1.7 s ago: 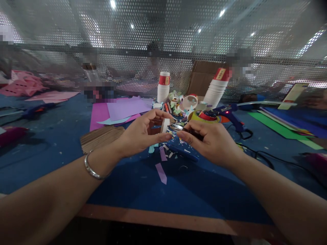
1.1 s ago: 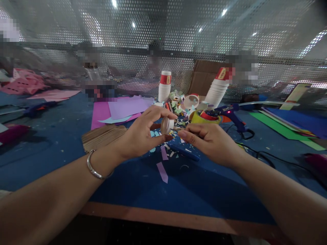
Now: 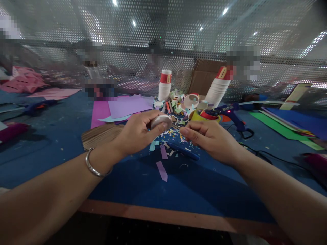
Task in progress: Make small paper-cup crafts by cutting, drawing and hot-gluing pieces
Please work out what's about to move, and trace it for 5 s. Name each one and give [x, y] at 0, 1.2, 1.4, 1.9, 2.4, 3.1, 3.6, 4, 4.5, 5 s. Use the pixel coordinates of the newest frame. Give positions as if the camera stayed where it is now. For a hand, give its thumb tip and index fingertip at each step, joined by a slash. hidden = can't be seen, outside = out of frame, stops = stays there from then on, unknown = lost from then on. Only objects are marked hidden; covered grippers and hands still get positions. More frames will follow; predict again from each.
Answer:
white paper cup base: [161, 123] [162, 131] [162, 133] [167, 137] [170, 139] [171, 138] [165, 132] [166, 134] [169, 136] [171, 137]
left hand: [170, 126]/[169, 125] [176, 136]/[168, 138] [176, 136]/[169, 138] [179, 140]/[173, 144] [182, 141]/[177, 147] [184, 139]/[178, 143] [177, 131]/[173, 136] [179, 130]/[174, 138] [182, 130]/[177, 139] [183, 131]/[179, 139]
right hand: [178, 129]/[194, 142] [177, 132]/[187, 140] [177, 132]/[188, 141] [176, 135]/[183, 141] [178, 134]/[186, 142] [178, 131]/[187, 142] stops

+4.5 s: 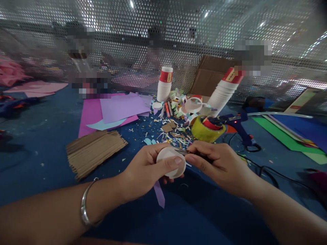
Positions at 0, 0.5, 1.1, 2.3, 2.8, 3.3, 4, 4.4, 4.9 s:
white paper cup base: [171, 163] [173, 164] [163, 147] [166, 150] [144, 158] [144, 166] [144, 166] [144, 161] [143, 156]
small scissors: [187, 152] [189, 153] [191, 146] [190, 152] [190, 154] stops
long pointed purple paper strip: [159, 195] [159, 195] [159, 195] [159, 195] [159, 195] [159, 195] [162, 187] [184, 175] [183, 175]
left hand: [188, 158]/[180, 165] [188, 159]/[183, 165] [171, 143]/[172, 143] [168, 143]/[174, 141] [150, 153]/[150, 148] [161, 152]/[160, 154] [170, 203]/[166, 191] [176, 178]/[176, 177] [146, 152]/[143, 147]
right hand: [184, 155]/[192, 166] [185, 153]/[191, 164] [185, 149]/[195, 157] [184, 156]/[192, 156] [186, 158]/[191, 153] [187, 159]/[191, 153] stops

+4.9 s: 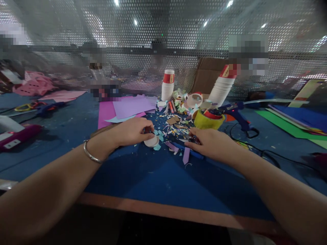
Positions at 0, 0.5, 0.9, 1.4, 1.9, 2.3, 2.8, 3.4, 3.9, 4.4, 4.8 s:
white paper cup base: [162, 105] [162, 105] [162, 105] [162, 105] [162, 104] [162, 102] [161, 103] [170, 116] [171, 159] [171, 164] [172, 164]
left hand: [154, 136]/[151, 134] [149, 129]/[146, 131] [158, 91]/[161, 90] [169, 91]/[168, 88] [168, 97]/[169, 99] [161, 102]/[159, 104] [162, 102]/[161, 102] [167, 119]/[169, 108] [174, 160]/[178, 144] [178, 177]/[179, 152] [173, 172]/[179, 149]
right hand: [187, 141]/[191, 138] [188, 139]/[190, 134] [188, 139]/[190, 135] [188, 138]/[191, 136] [188, 137]/[189, 134] [188, 138]/[189, 134] [188, 138]/[190, 135] [189, 138]/[194, 137] [193, 136]/[196, 136] [194, 152]/[197, 152] [196, 146]/[197, 147]

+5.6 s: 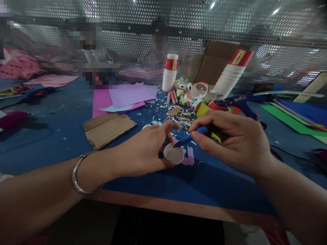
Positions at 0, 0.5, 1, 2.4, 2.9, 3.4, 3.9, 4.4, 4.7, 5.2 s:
blue marker pen: [193, 136] [192, 139] [193, 141] [186, 142] [194, 137] [196, 142] [192, 146] [189, 140] stops
left hand: [173, 162]/[180, 131] [172, 160]/[182, 129] [169, 158]/[183, 128] [170, 158]/[184, 127] [170, 160]/[183, 125] [169, 161]/[181, 123] [170, 164]/[185, 127] [170, 163]/[182, 128] [170, 164]/[182, 129] [170, 164]/[185, 128]
right hand: [193, 133]/[192, 135] [188, 141]/[187, 141] [186, 143]/[184, 143] [181, 138]/[183, 147] [181, 141]/[180, 141] [183, 144]/[184, 148] [184, 137]/[187, 148] [184, 132]/[185, 141] [183, 135]/[183, 139] [183, 138]/[182, 143]

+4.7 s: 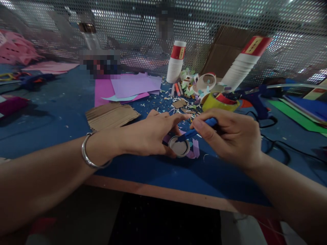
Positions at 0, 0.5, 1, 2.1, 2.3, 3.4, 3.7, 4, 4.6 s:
right hand: [193, 123]/[193, 128] [194, 126]/[192, 131] [195, 127]/[192, 134] [197, 121]/[196, 128] [197, 122]/[196, 128] [195, 126]/[194, 130] [195, 125]/[193, 132] [194, 128]/[196, 135] [195, 125]/[194, 130]

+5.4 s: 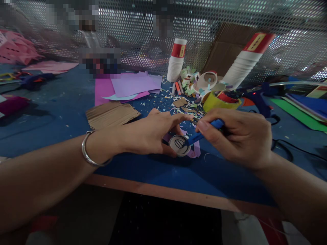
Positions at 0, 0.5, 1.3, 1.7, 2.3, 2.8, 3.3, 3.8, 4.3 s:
right hand: [199, 124]/[202, 134] [199, 121]/[199, 129] [199, 123]/[200, 130] [196, 124]/[195, 131] [200, 121]/[200, 130] [196, 124]/[197, 132] [201, 121]/[203, 131] [200, 123]/[199, 133] [201, 120]/[204, 132]

